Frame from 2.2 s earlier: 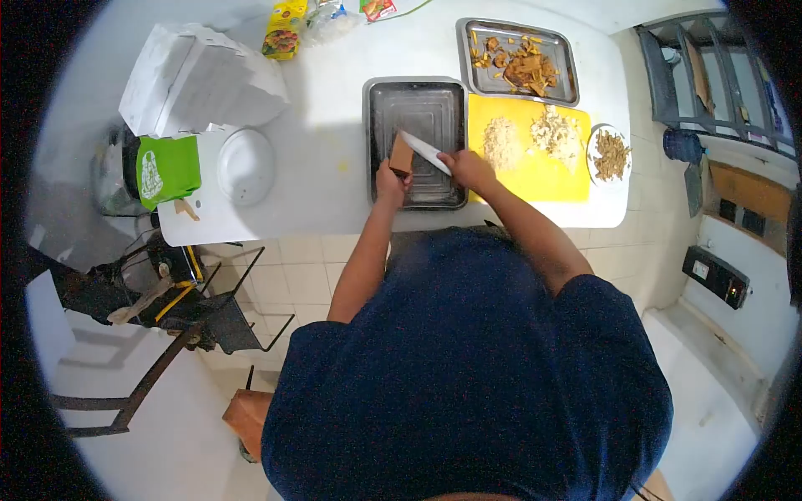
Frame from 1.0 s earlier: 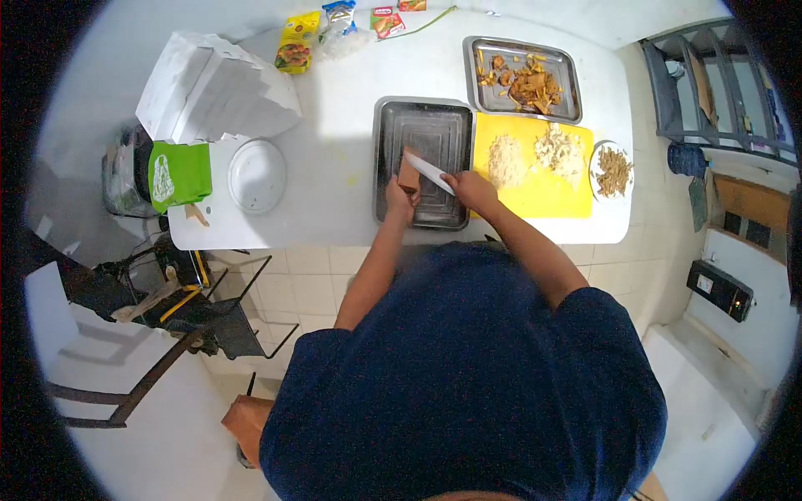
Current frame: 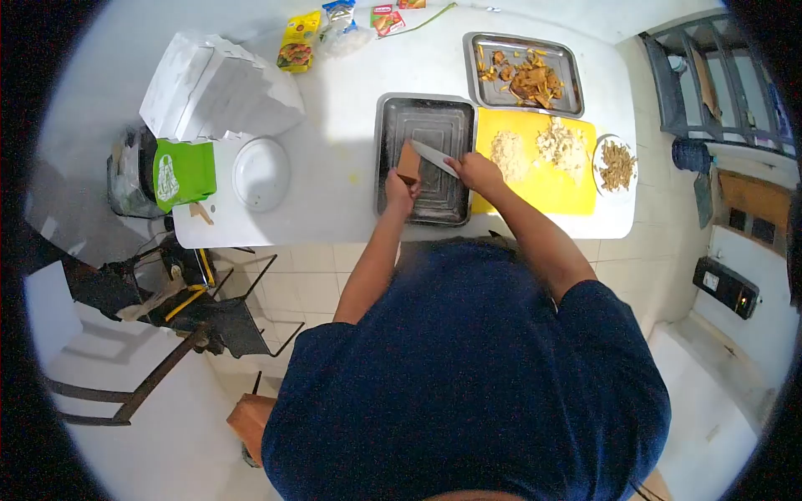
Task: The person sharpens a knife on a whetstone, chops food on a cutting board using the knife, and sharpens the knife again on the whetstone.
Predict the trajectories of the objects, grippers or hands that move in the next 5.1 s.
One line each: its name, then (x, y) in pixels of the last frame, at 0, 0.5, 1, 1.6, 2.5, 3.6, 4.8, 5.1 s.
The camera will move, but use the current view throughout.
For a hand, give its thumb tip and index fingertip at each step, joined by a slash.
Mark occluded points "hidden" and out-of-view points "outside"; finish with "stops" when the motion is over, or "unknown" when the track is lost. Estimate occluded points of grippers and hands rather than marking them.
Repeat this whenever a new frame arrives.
kitchen knife with dark handle: (444, 162) (429, 169) (446, 162) (444, 159) (429, 174) (432, 175) (440, 182) (436, 185)
right hand: (445, 160)/(465, 174) (439, 165)/(455, 177) (450, 161)/(467, 171) (452, 159)/(465, 175) (437, 175)/(455, 185) (440, 174)/(457, 186) (446, 182)/(461, 193) (443, 186)/(457, 194)

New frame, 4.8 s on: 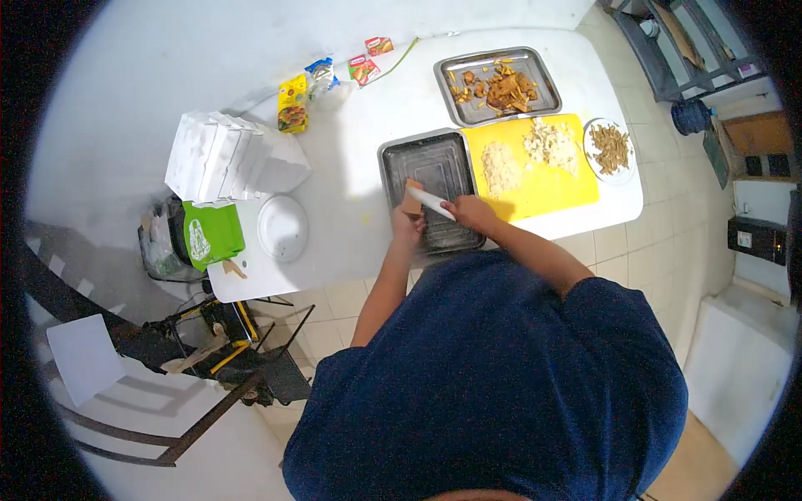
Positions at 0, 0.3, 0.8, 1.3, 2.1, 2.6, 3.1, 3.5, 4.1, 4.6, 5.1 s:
kitchen knife with dark handle: (439, 205) (434, 208) (441, 193) (438, 191) (432, 197) (437, 197) (441, 190) (440, 189) (443, 196) (434, 196) (431, 194)
right hand: (443, 204)/(461, 211) (439, 208)/(457, 213) (442, 197)/(460, 202) (438, 192)/(456, 199) (436, 197)/(455, 203) (441, 198)/(459, 205) (441, 188)/(459, 194) (440, 191)/(457, 196) (442, 199)/(459, 203) (438, 197)/(456, 203) (432, 195)/(450, 202)

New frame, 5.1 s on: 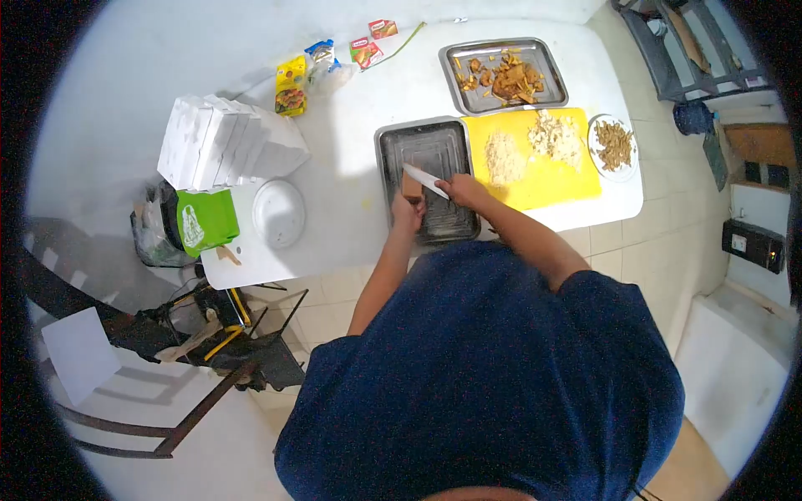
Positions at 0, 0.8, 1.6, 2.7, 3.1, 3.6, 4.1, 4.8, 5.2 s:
right hand: (435, 184)/(452, 192) (439, 186)/(440, 182) (435, 181)/(451, 187) (434, 192)/(434, 184) (439, 193)/(436, 188) (438, 182)/(455, 187) (435, 192)/(454, 201) stops

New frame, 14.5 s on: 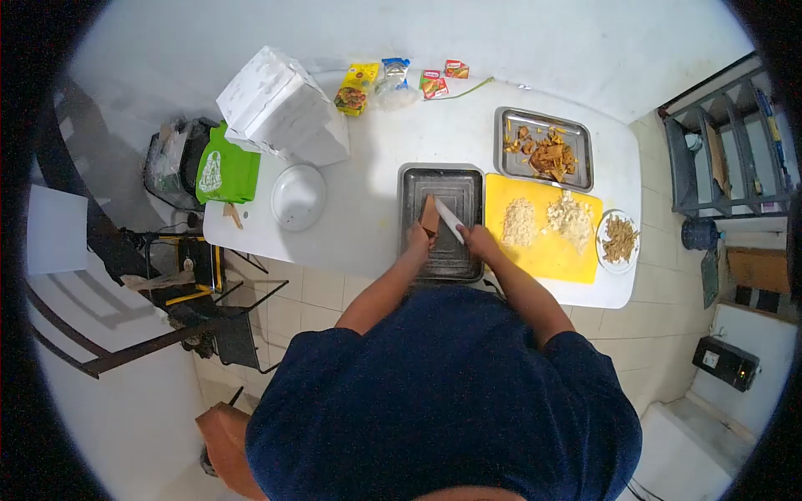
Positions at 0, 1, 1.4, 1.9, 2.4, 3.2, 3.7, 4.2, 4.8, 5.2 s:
kitchen knife with dark handle: (455, 224) (452, 229) (451, 224) (446, 225) (451, 227) (455, 213) (466, 251) (456, 241) (454, 236) (465, 223)
right hand: (456, 228)/(469, 241) (453, 231)/(466, 244) (451, 232)/(461, 234) (447, 226)/(462, 237) (454, 227)/(469, 241) (454, 227)/(454, 215) (485, 269)/(475, 252) (469, 266)/(460, 245) (464, 256)/(456, 236) (474, 240)/(466, 221)

